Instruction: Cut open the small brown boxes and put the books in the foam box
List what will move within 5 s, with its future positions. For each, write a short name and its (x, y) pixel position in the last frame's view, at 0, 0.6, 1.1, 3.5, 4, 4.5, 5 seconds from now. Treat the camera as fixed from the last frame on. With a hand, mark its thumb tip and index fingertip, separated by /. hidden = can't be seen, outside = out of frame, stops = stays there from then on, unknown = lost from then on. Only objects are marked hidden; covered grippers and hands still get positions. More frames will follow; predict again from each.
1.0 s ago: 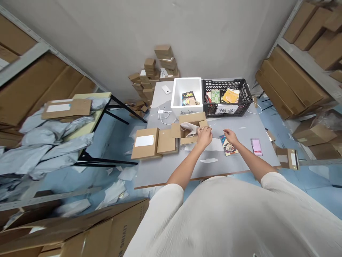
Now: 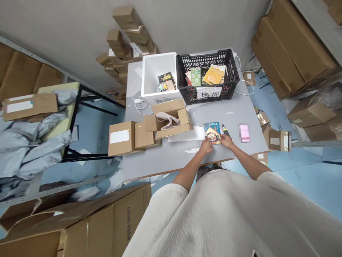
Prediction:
blue illustrated book: (213, 133) (212, 136) (211, 136) (210, 138) (214, 137) (207, 141) (207, 140)
left hand: (212, 147)/(212, 139) (211, 151)/(211, 143) (209, 150)/(210, 142) (211, 148)/(208, 141) (214, 141)/(213, 137) (206, 146)/(201, 141) (206, 147)/(203, 144)
right hand: (219, 139)/(218, 137) (216, 141)/(218, 138) (216, 139)/(217, 140) (215, 140)/(215, 139) (216, 138)/(215, 138) (211, 145)/(211, 143) (213, 145)/(212, 143)

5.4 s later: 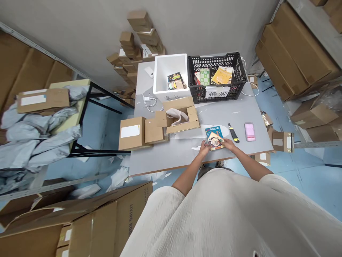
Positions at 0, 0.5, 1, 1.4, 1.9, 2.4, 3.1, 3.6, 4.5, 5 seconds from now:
open small brown cardboard box: (181, 116) (181, 116) (181, 116) (181, 116) (181, 116) (181, 116) (181, 116) (180, 118) (185, 117) (188, 114)
blue illustrated book: (215, 138) (218, 135) (213, 122) (196, 111) (182, 102) (180, 91) (175, 80) stops
left hand: (212, 146)/(206, 140) (216, 143)/(213, 140) (213, 133)/(209, 129) (189, 122)/(188, 118) (167, 110)/(166, 108) (164, 97)/(163, 94) (161, 105)/(160, 101) (165, 122)/(159, 116) (172, 122)/(166, 117) (171, 123)/(172, 123)
right hand: (221, 142)/(220, 141) (226, 139)/(225, 138) (225, 131)/(223, 127) (205, 120)/(205, 117) (182, 110)/(185, 107) unknown

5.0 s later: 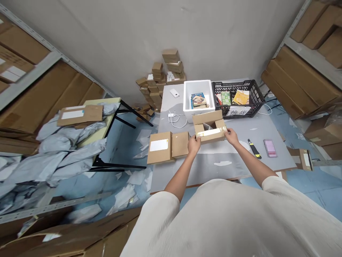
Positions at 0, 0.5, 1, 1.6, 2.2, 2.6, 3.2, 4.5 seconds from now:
open small brown cardboard box: (209, 128) (235, 125) (276, 129) (288, 147) (288, 147) (288, 147) (288, 147) hidden
crumpled white packing paper: (207, 127) (240, 124) (297, 129) hidden hidden hidden hidden hidden
left hand: (199, 137)/(199, 137) (227, 132)/(226, 132) (273, 134)/(273, 129) (283, 135)/(285, 130) (263, 137)/(263, 133) (249, 141)/(250, 137) (220, 152)/(222, 148) (189, 158)/(187, 150)
right hand: (225, 133)/(225, 130) (256, 135)/(256, 131) (307, 146)/(305, 143) (318, 157)/(316, 155) (291, 150)/(289, 149) (276, 150)/(273, 148) (242, 156)/(240, 155) (198, 152)/(197, 152)

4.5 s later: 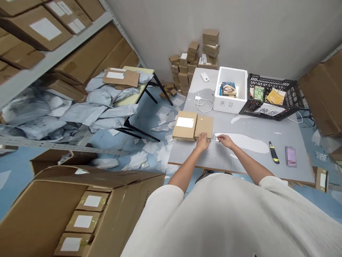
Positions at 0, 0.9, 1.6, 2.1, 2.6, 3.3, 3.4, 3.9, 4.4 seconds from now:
small taped brown box with white label: (204, 128) (209, 133) (229, 140) (248, 146) (245, 145) (249, 143) (249, 145) (249, 146) (249, 143)
left hand: (207, 142)/(207, 134) (208, 153)/(212, 142) (223, 148)/(225, 140) (242, 152)/(241, 141) (240, 145)/(234, 137) (241, 142)/(237, 139) (241, 144)/(237, 141) (242, 146)/(237, 137) (241, 143)/(235, 137)
right hand: (218, 139)/(217, 139) (217, 128)/(217, 122) (241, 144)/(240, 143) (260, 153)/(258, 151) (257, 146)/(256, 141) (262, 144)/(261, 145) (261, 147)/(260, 147) (261, 148)/(261, 142) (262, 147)/(263, 142)

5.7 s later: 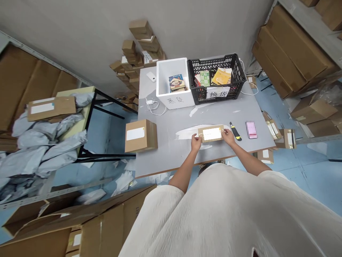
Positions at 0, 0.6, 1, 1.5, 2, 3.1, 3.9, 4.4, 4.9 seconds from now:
small taped brown box with white label: (211, 134) (211, 131) (211, 131) (213, 130) (207, 124) (209, 124) (193, 129) (206, 130) (206, 130)
left hand: (201, 134)/(197, 133) (202, 131)/(198, 128) (202, 131)/(198, 128) (203, 132)/(200, 128) (203, 129)/(201, 122) (201, 132)/(205, 125) (185, 135)/(182, 129) (197, 137)/(195, 132) (204, 142)/(206, 134)
right hand: (221, 130)/(222, 130) (221, 127)/(221, 129) (221, 128)/(221, 129) (223, 126)/(223, 126) (211, 128)/(208, 126) (219, 128)/(217, 124) (202, 137)/(201, 131) (216, 137)/(214, 131) (231, 136)/(230, 132)

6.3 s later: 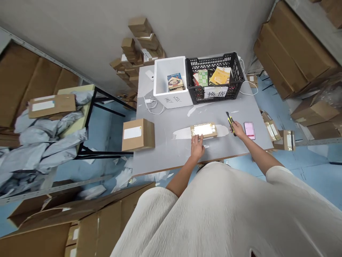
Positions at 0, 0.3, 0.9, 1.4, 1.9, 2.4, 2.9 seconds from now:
black and yellow utility knife: (231, 123) (209, 127) (201, 130) (201, 130) (202, 130) (218, 126) (230, 126)
left hand: (202, 146)/(202, 134) (201, 144)/(200, 133) (200, 146)/(201, 135) (200, 146)/(201, 136) (200, 146)/(201, 135) (199, 146)/(201, 135) (205, 137)/(205, 131)
right hand: (230, 122)/(229, 124) (210, 128)/(209, 126) (203, 131)/(203, 130) (203, 130)/(203, 130) (205, 130)/(205, 130) (220, 127)/(221, 127) (232, 127)/(231, 127)

